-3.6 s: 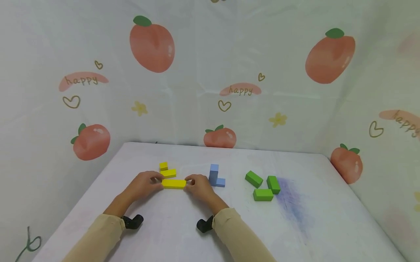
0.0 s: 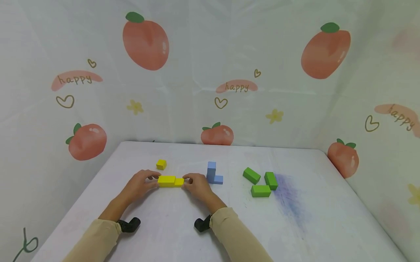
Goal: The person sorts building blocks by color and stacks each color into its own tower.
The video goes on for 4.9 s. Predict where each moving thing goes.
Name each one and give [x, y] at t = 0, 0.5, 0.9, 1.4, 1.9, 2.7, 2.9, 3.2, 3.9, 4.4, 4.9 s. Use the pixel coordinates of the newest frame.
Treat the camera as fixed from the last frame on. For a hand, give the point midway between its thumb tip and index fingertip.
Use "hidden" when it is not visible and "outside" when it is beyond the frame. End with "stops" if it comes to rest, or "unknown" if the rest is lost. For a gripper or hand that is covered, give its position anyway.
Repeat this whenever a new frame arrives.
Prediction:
small yellow cube: [161, 164] [161, 164] [161, 164] [161, 165] [160, 165] [163, 165] [163, 166] [163, 167] [163, 174] stops
left hand: [156, 181] [152, 172] [153, 165] [155, 164] [154, 165] [156, 165] [157, 166] [156, 168] [156, 173] stops

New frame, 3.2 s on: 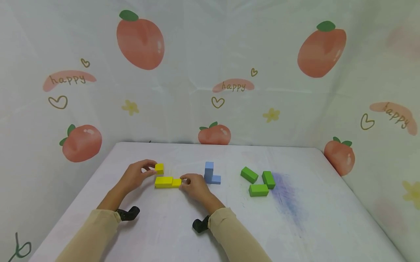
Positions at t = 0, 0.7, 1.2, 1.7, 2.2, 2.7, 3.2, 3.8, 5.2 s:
small yellow cube: [159, 168] [159, 175] stops
left hand: [153, 169] [153, 174] [152, 176] [152, 177] [150, 177] [157, 179] [177, 191] [199, 200] [246, 192]
right hand: [177, 184] [177, 184] [177, 184] [177, 184] [177, 184] [177, 190] [191, 200] [221, 203] [265, 192]

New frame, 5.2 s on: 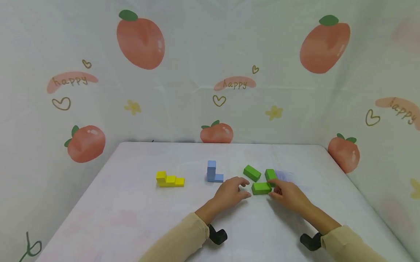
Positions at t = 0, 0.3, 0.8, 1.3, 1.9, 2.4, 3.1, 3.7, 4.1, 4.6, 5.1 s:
left hand: [249, 191] [252, 188] [252, 188] [251, 186] [250, 173] [248, 169] [247, 172] [246, 171] [247, 169] [250, 168] [256, 168]

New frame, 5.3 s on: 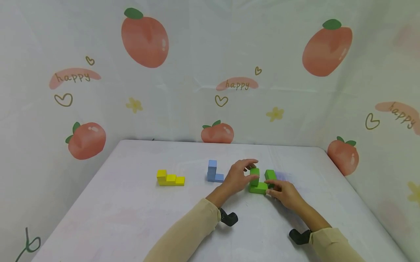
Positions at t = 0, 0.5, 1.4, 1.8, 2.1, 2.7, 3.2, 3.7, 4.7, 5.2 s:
left hand: [257, 170] [260, 172] [261, 173] [260, 174] [260, 174] [258, 176] [256, 178] [256, 178] [256, 175] [256, 175]

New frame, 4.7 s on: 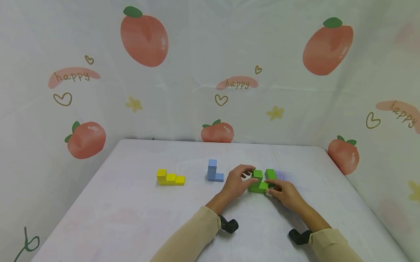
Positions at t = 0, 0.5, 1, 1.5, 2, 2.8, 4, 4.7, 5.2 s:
right hand: [265, 187] [266, 188] [266, 188] [266, 188] [266, 188] [272, 179] [270, 174] [272, 176] [278, 170]

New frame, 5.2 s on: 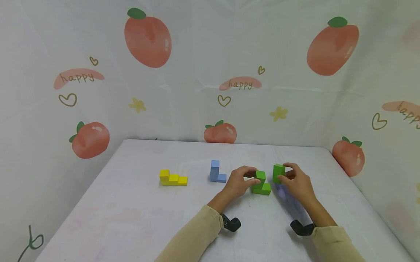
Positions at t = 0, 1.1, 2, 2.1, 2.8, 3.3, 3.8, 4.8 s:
green rectangular block: [279, 174] [274, 167] [265, 169] stops
left hand: [258, 177] [258, 177] [258, 177] [258, 177] [257, 176] [257, 177] [255, 176] [236, 186]
right hand: [281, 171] [278, 165] [269, 167] [268, 167] [267, 168] [267, 168] [269, 170] [279, 184]

